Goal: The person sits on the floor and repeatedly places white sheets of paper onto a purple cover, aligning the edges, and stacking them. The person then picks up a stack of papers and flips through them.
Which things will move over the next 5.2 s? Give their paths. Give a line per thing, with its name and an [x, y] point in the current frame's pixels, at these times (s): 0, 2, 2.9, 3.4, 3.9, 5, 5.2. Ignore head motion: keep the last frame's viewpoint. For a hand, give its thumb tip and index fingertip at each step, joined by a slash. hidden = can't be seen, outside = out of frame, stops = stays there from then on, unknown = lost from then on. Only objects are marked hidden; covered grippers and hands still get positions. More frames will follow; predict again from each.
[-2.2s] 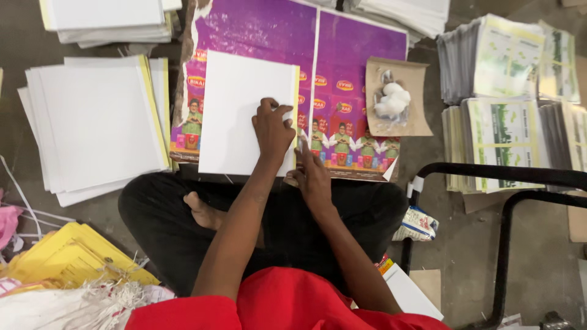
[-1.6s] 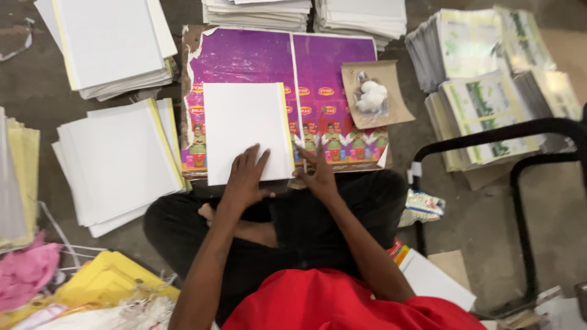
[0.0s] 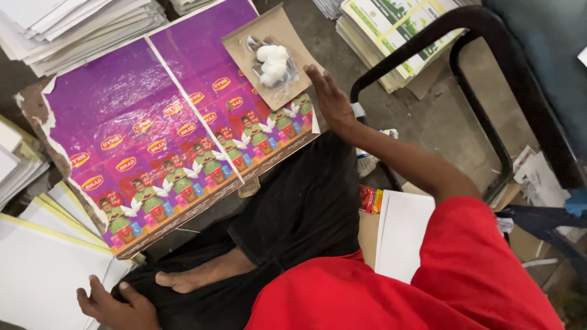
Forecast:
white paper sheet with printed back: hidden [571, 301] [570, 241] [295, 255] [198, 247] [185, 295] [173, 296]
right hand: [329, 94]/[317, 73] [565, 316]/outside outside [379, 215]/[408, 177] [247, 280]/[218, 270] outside/[188, 313] outside

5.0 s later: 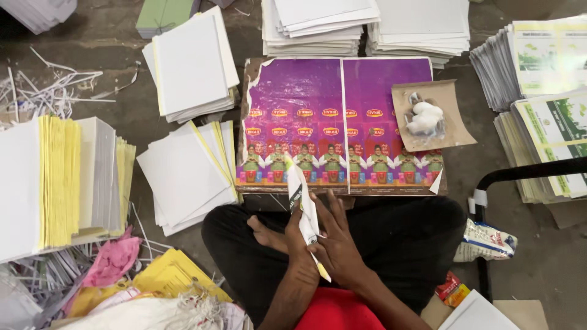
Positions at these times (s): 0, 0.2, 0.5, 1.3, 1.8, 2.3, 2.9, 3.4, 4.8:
white paper sheet with printed back: [305, 211] [302, 204] [332, 207] hidden hidden hidden hidden hidden hidden
stack of white papers: [326, 12] [326, 12] [326, 12] [326, 12] [326, 12] [326, 12] outside outside outside
left hand: [294, 200]/[310, 193] [295, 199]/[314, 204] [340, 199]/[361, 209] [333, 194]/[336, 189] [275, 76]/[275, 69] [283, 21]/[283, 38] [281, 8]/[267, 32] [286, 21]/[266, 32] [305, 3]/[291, 23]
right hand: [305, 241]/[305, 220] [313, 253]/[311, 235] [334, 296]/[346, 238] [476, 265]/[511, 259] [337, 124]/[347, 97] [325, 134]/[341, 102] [320, 133]/[342, 97] [322, 134]/[341, 98] [325, 138]/[343, 103]

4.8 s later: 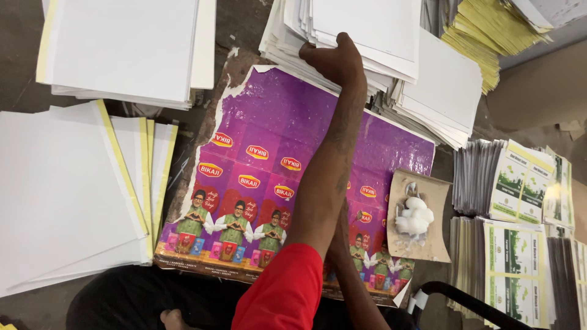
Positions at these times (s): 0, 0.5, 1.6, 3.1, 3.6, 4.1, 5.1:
stack of white papers: [360, 24] [364, 28] [327, 40] [209, 263] [210, 258] [206, 255] [218, 249]
left hand: [342, 34]/[309, 45] [348, 28]/[312, 29] [327, 55]/[302, 43] outside outside outside outside
right hand: [306, 220]/[343, 186] [311, 213]/[350, 180] [319, 214]/[356, 185] outside/[189, 329] outside/[204, 322] outside/[213, 327] outside/[213, 314]

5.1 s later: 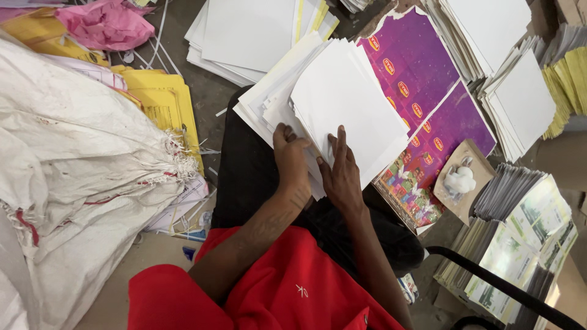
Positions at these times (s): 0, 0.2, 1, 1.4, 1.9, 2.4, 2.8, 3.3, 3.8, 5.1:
left hand: [307, 143]/[287, 126] [322, 144]/[301, 118] [302, 158]/[274, 134] [326, 160]/[311, 126] [340, 167]/[327, 134] [319, 150]/[293, 130] [323, 151]/[293, 129] [335, 160]/[322, 137] [317, 163]/[290, 136] [317, 163]/[305, 139]
right hand: [319, 159]/[343, 126] [315, 162]/[343, 128] [328, 150]/[357, 121] [334, 151]/[359, 122] [333, 152]/[358, 123] [338, 149]/[360, 121] [334, 150]/[355, 122] [322, 162]/[351, 129] [335, 150]/[363, 125] [330, 151]/[355, 124]

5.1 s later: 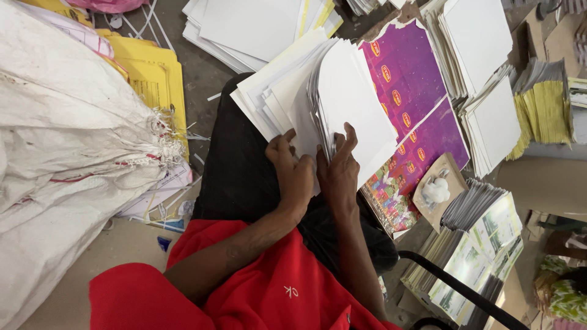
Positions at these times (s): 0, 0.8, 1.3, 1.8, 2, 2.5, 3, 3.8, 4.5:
left hand: [308, 159]/[297, 134] [320, 172]/[307, 134] [306, 140]/[310, 129] [299, 134]/[303, 137] [298, 135]/[299, 136] [315, 142]/[315, 132] [315, 149]/[320, 145] [315, 170]/[311, 146] [315, 172]/[313, 145]

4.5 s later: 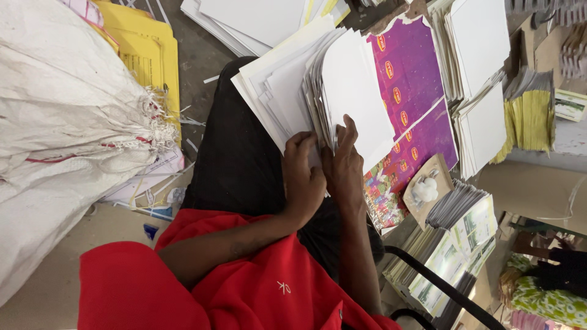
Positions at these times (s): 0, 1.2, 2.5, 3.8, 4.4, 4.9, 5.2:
left hand: [314, 165]/[313, 137] [310, 154]/[292, 125] [314, 156]/[301, 123] [302, 143]/[301, 116] [296, 126]/[273, 113] [306, 131]/[303, 112] [305, 122]/[308, 119]
right hand: [325, 144]/[348, 116] [320, 142]/[342, 116] [319, 149]/[337, 119] [319, 133]/[345, 110] [317, 131]/[339, 111] [320, 130]/[342, 110] [323, 129]/[345, 111]

